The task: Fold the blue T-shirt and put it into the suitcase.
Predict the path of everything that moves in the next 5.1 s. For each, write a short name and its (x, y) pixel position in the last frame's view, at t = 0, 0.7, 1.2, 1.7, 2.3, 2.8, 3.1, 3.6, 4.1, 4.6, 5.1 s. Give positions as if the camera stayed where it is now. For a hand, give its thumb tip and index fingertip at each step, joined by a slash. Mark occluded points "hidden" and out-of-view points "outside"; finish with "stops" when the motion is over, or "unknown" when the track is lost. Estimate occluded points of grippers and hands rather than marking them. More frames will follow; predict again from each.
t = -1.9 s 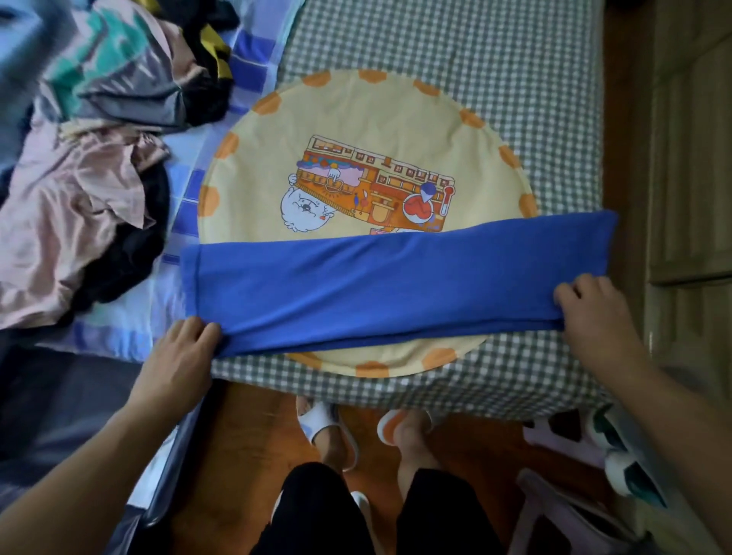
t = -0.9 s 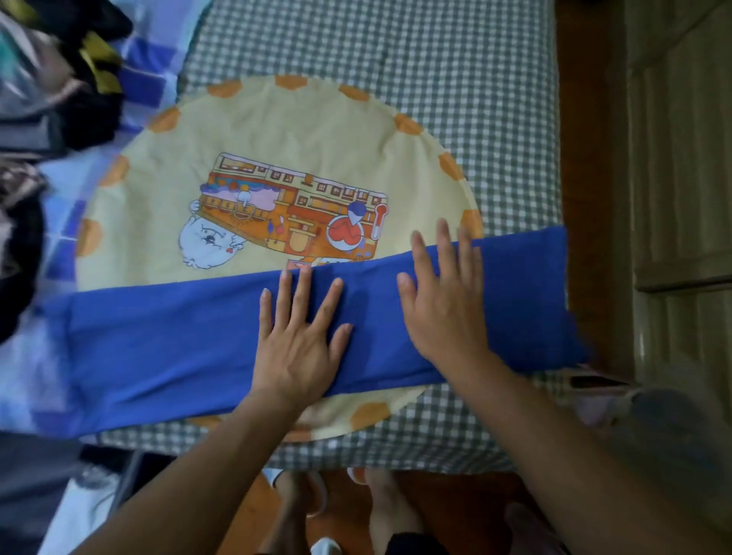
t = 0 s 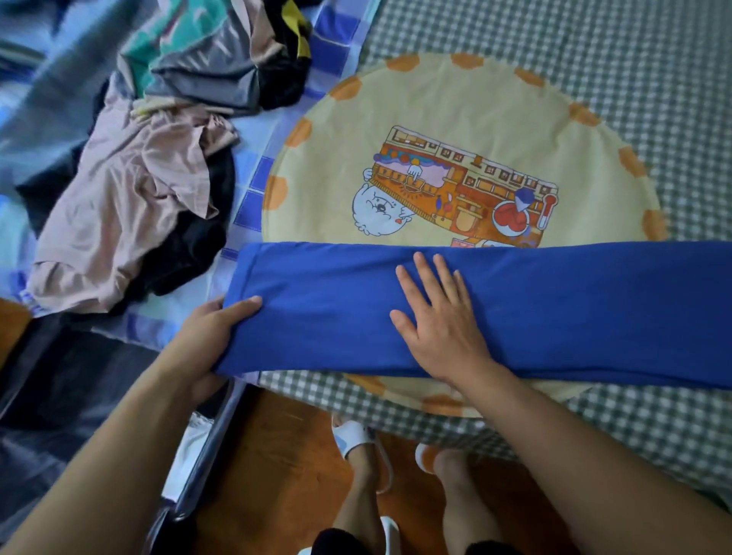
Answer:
blue T-shirt: (492, 312) (546, 311) (557, 302) (541, 311) (507, 308) (492, 309) (488, 309) (493, 310) (580, 311) (594, 307) (577, 314)
left hand: (265, 302)/(271, 300) (422, 301)/(404, 265) (444, 298)/(427, 253) (513, 319)/(494, 278) (392, 321)/(367, 282) (401, 322)/(380, 289) (464, 344)/(451, 326) (387, 317)/(362, 287) (572, 307)/(553, 243) (563, 322)/(530, 281) (573, 315)/(552, 271)
right hand: (393, 309)/(402, 268) (473, 325)/(467, 295) (524, 342)/(518, 313) (720, 300)/(728, 292) (537, 296)/(538, 272) (508, 233)/(499, 236) (493, 243)/(499, 248) (492, 311)/(502, 260) (613, 254)/(574, 249) (632, 269)/(645, 221) (587, 281)/(590, 244)

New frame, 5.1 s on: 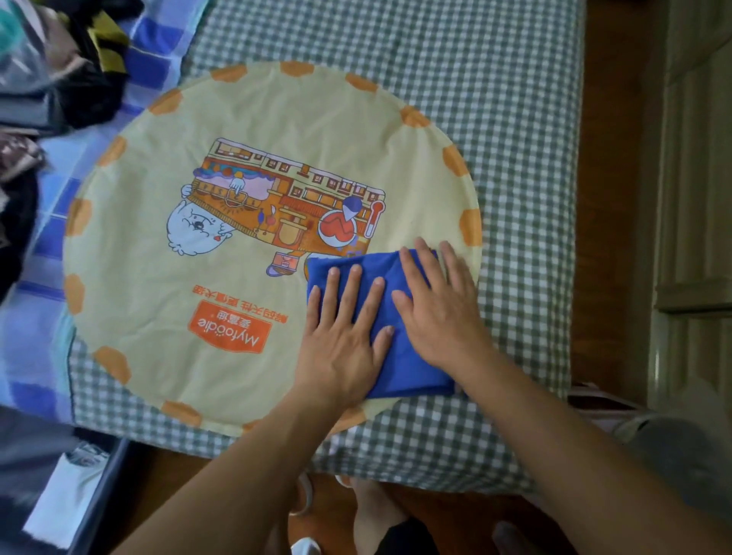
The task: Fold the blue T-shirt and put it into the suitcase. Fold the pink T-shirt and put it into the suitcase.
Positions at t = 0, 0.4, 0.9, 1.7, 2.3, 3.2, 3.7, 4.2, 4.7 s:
blue T-shirt: (383, 324) (365, 330) (304, 330) (71, 445) (132, 413) (83, 423) (113, 418) stops
pink printed T-shirt: (25, 114) (25, 114) (25, 114) (25, 114) (25, 114) (25, 114) (25, 114) outside outside
left hand: (388, 324)/(374, 279) (322, 362)/(313, 360) (215, 342)/(220, 361) outside (68, 441)/(48, 431) (25, 471)/(42, 453) outside outside unknown
right hand: (396, 289)/(406, 250) (368, 281)/(385, 260) (302, 315)/(335, 318) (42, 469)/(49, 456) (102, 434)/(122, 424) (51, 464)/(56, 459) outside outside unknown

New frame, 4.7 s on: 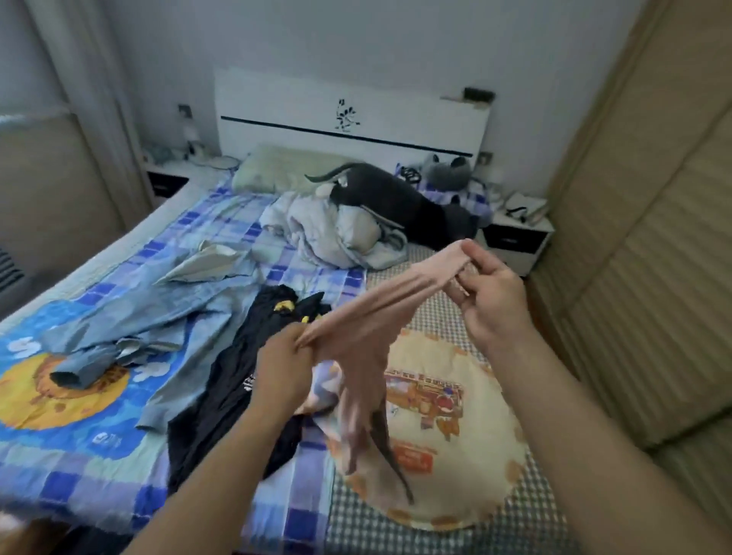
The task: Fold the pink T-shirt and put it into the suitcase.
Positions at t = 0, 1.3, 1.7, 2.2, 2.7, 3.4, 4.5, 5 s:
pink printed T-shirt: (364, 349) (469, 350) (488, 433) (495, 432) (490, 422) (496, 425) (439, 438) (384, 405)
left hand: (306, 356)/(319, 350) (470, 358)/(463, 329) (548, 392)/(551, 377) (546, 379)/(561, 388) (542, 399)/(533, 372) (567, 391)/(560, 390) (431, 333)/(431, 340) (240, 348)/(257, 340)
right hand: (458, 278)/(457, 247) (517, 261)/(515, 222) (547, 406)/(532, 389) (586, 371)/(577, 380) (565, 343)/(580, 366) (555, 335)/(544, 357) (486, 427)/(487, 416) (564, 454)/(575, 448)

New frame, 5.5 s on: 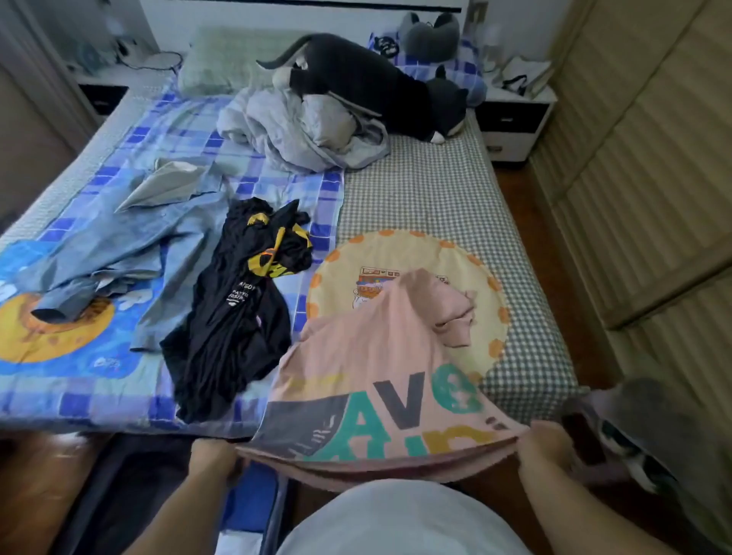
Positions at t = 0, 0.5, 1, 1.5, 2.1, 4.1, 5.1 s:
pink printed T-shirt: (383, 378) (441, 33) (385, 140) (373, 328) (356, 298) (424, 70) (396, 270)
left hand: (226, 423)/(234, 423) outside (192, 165)/(207, 142) (230, 364)/(242, 352) (366, 371)/(364, 318) outside (299, 338)/(304, 330)
right hand: (541, 425)/(530, 428) outside (617, 206)/(620, 184) (492, 393)/(481, 377) (378, 360)/(364, 347) (627, 7)/(615, 1) (489, 341)/(484, 341)

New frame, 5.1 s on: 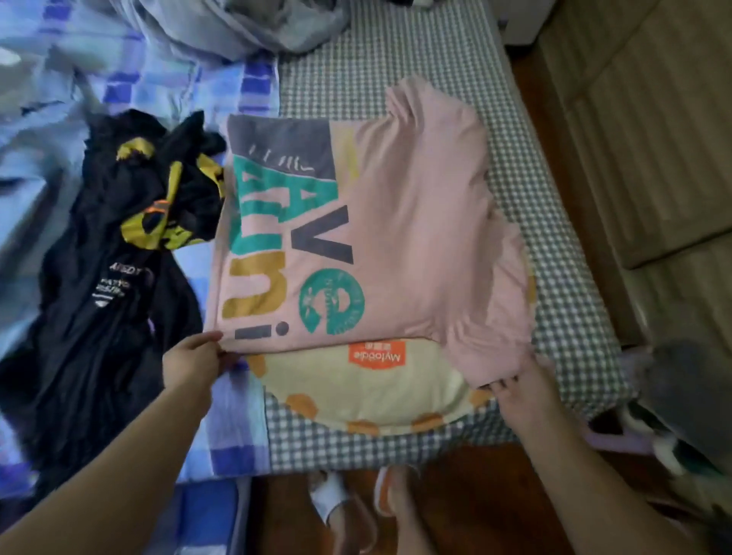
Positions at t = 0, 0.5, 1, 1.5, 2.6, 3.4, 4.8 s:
pink printed T-shirt: (366, 235) (363, 254) (371, 250) (397, 250) (391, 267) (402, 254) (362, 259)
left hand: (218, 356)/(224, 343) (197, 379)/(189, 375) (408, 355)/(406, 389) (429, 373)/(419, 379) (425, 425)/(429, 445) (404, 342)/(414, 344) (197, 357)/(200, 356)
right hand: (515, 344)/(505, 340) (491, 475)/(483, 461) (502, 247)/(505, 241) (548, 258)/(546, 266) (521, 409)/(519, 411) (535, 316)/(530, 309) (528, 449)/(515, 449)

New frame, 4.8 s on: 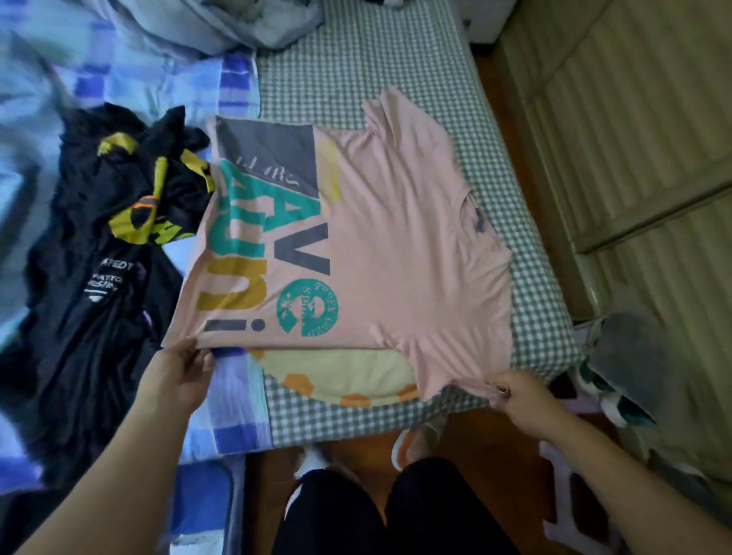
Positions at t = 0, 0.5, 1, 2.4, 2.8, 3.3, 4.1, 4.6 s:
pink printed T-shirt: (349, 246) (342, 262) (353, 199) (406, 225) (381, 222) (350, 234) (337, 242) (337, 242)
left hand: (197, 342)/(201, 340) (179, 389)/(190, 391) (170, 230)/(184, 228) (277, 297)/(253, 296) (257, 313)/(257, 326) (254, 316)/(242, 317) (243, 351)/(236, 362) (255, 354)/(259, 371)
right hand: (497, 404)/(486, 405) (517, 390)/(524, 398) (470, 165)/(471, 162) (457, 260)/(454, 241) (336, 303)/(328, 282) (265, 285)/(258, 276) (211, 270)/(210, 270) (232, 313)/(220, 314)

